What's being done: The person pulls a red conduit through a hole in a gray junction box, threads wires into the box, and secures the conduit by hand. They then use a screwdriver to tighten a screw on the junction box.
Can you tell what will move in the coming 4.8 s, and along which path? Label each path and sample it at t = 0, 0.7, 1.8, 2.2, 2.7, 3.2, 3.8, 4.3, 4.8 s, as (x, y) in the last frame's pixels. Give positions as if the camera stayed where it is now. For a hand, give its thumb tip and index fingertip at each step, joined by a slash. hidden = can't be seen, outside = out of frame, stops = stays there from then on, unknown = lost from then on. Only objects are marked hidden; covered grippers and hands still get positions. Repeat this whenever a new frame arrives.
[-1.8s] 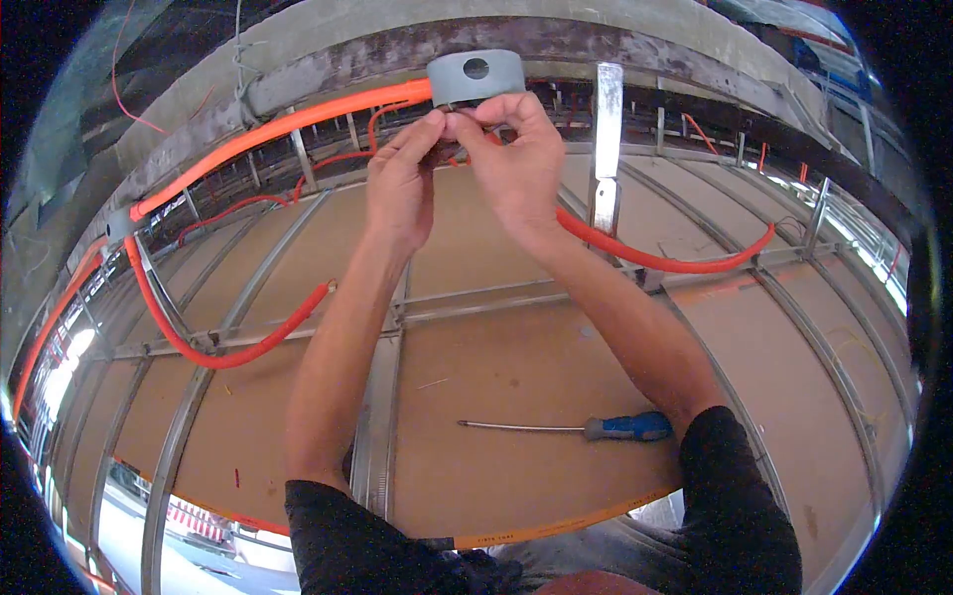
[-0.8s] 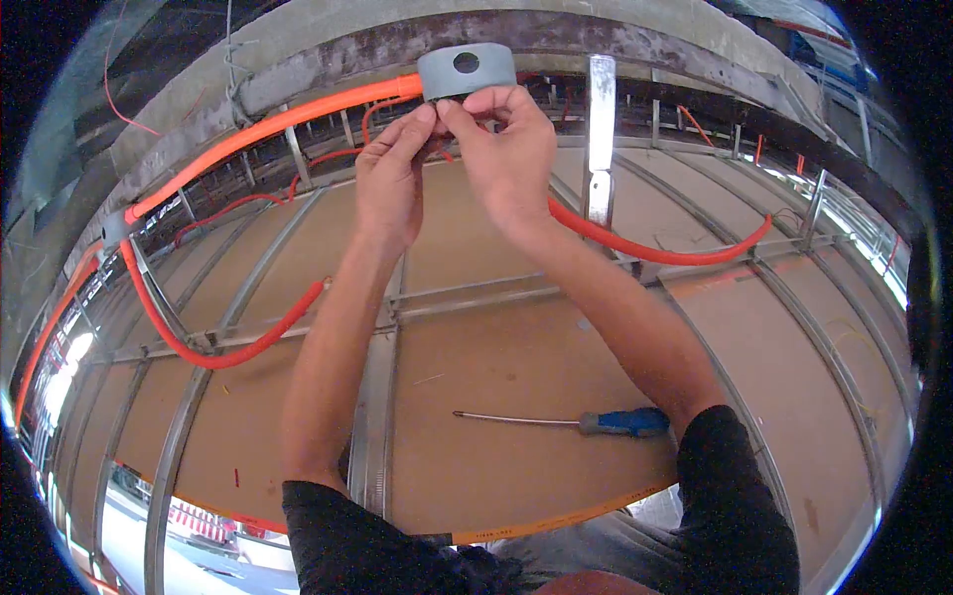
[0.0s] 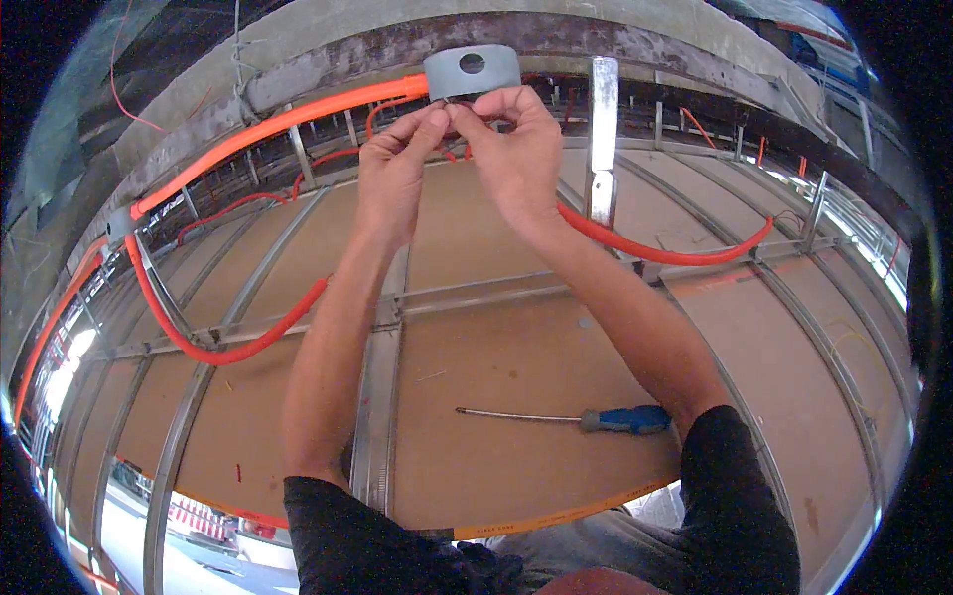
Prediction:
round gray junction box cover: (493, 125) hidden hidden hidden hidden hidden hidden (473, 117) (471, 131)
left hand: (440, 116)/(451, 107) (449, 126)/(443, 112) (439, 124)/(439, 109) (438, 126)/(437, 111) (442, 122)/(440, 109) (445, 119)/(434, 111) (435, 115)/(420, 109) (439, 114)/(432, 115) (435, 112)/(440, 114)
right hand: (457, 109)/(478, 110) (454, 110)/(468, 105) (456, 108)/(465, 106) (458, 107)/(467, 105) (456, 106)/(465, 104) (454, 104)/(460, 101) (453, 104)/(455, 101) (454, 111)/(463, 101) (453, 128)/(466, 104)

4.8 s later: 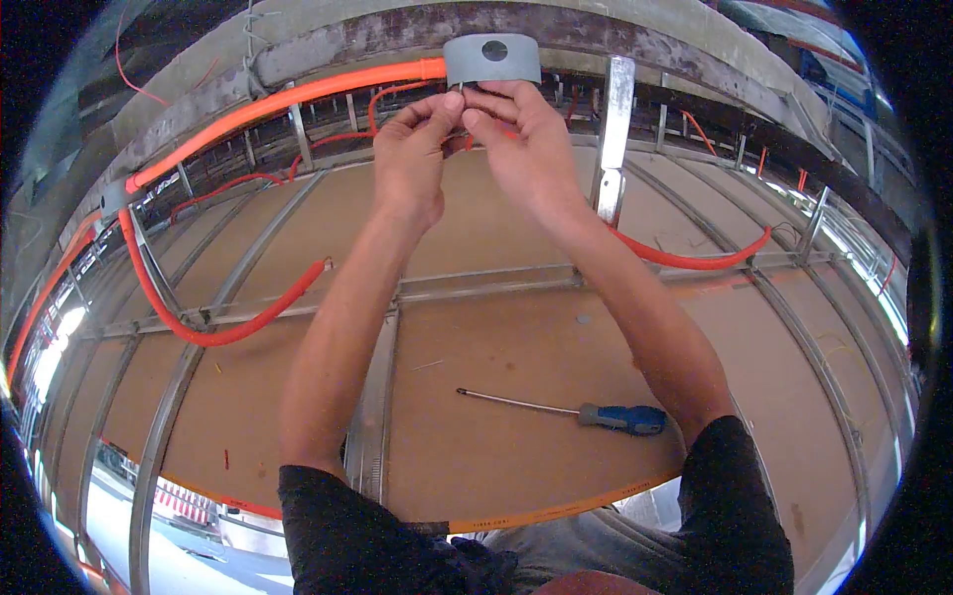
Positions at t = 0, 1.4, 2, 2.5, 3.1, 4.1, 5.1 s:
red corrugated conduit: (625, 241) (643, 249) (647, 249) (650, 250) (662, 253) (651, 245) (640, 246)
left hand: (454, 96)/(457, 100) (459, 97)/(461, 98) (467, 99)/(462, 100) (468, 95)/(465, 97) (468, 94)/(472, 100) (470, 97)/(469, 96) (472, 145)/(476, 131)
right hand: (471, 114)/(485, 91) (509, 120)/(503, 112) (510, 120)/(507, 113) (511, 120)/(507, 112) (529, 120)/(536, 98) (497, 130)/(528, 100) (484, 136)/(531, 106)

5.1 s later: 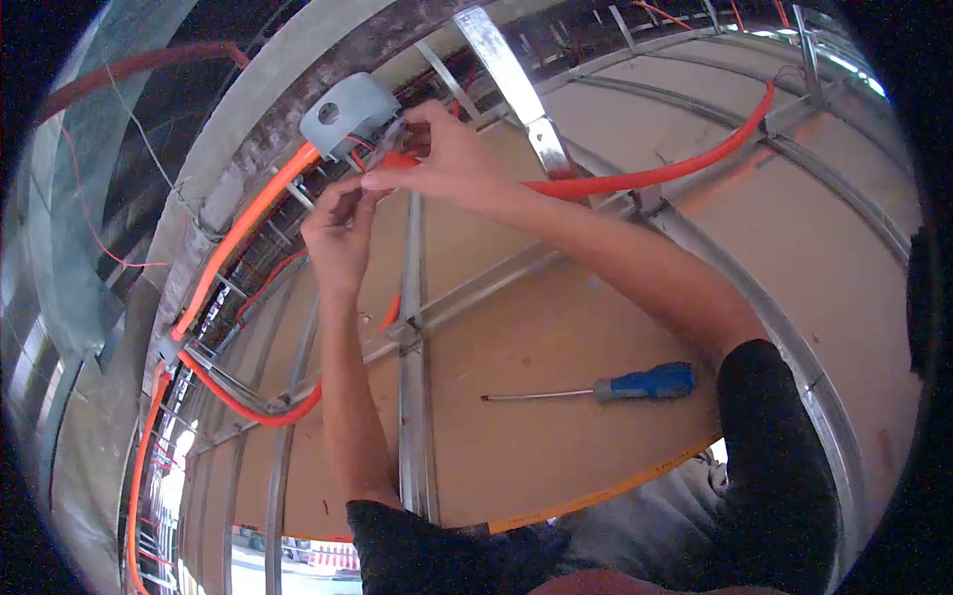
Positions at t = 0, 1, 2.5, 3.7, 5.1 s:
red corrugated conduit: (596, 186) (614, 182) (507, 188) (496, 187) (494, 196)
round gray junction box cover: (386, 146) (381, 147) (367, 137) stops
left hand: (374, 192)/(370, 178) (370, 188)/(364, 188) (346, 171)/(340, 169) (343, 172)/(338, 169) (333, 167)/(329, 168)
right hand: (373, 182)/(414, 117) (402, 125)/(407, 118) (389, 122)/(401, 117) stops

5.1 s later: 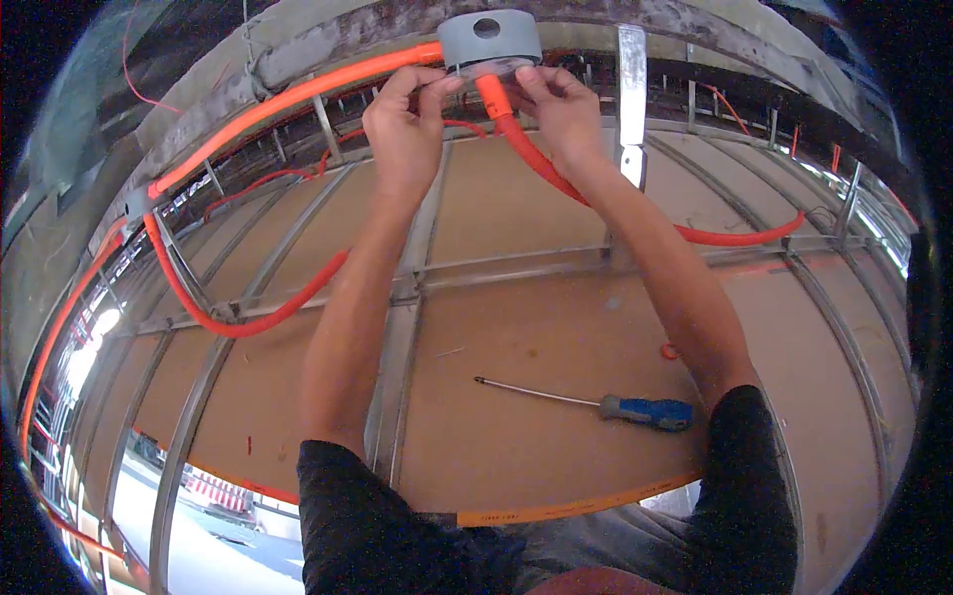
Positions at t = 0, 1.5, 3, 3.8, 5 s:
red corrugated conduit: (573, 190) (588, 200) stops

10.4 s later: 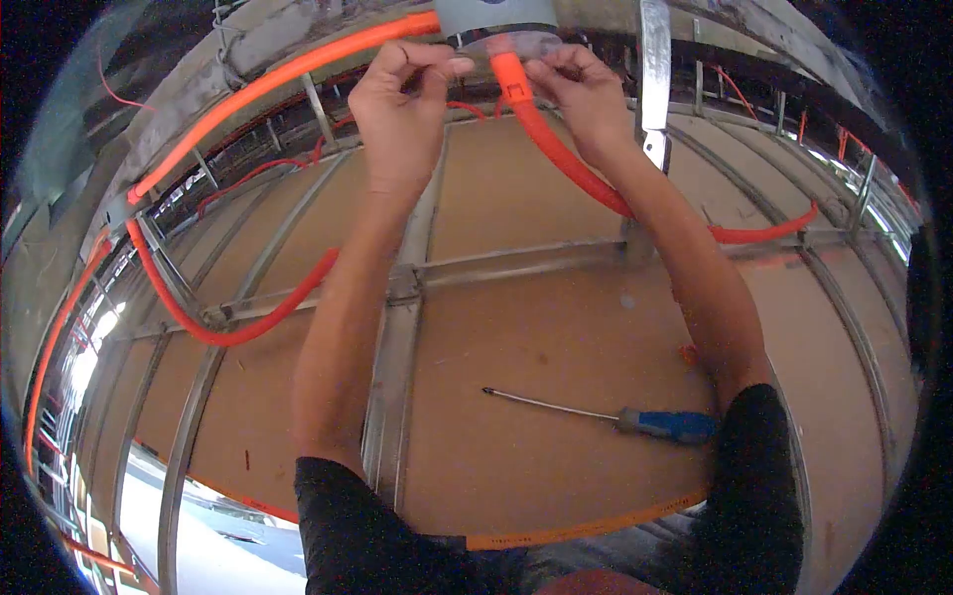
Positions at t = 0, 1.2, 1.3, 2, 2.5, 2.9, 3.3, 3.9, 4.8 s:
right hand: (531, 66)/(537, 64) (520, 67)/(528, 72) (522, 67)/(530, 71) (519, 65)/(531, 68) (515, 69)/(529, 71) (516, 68)/(534, 69) (516, 65)/(536, 66) (505, 75)/(527, 73) (505, 70)/(522, 73)

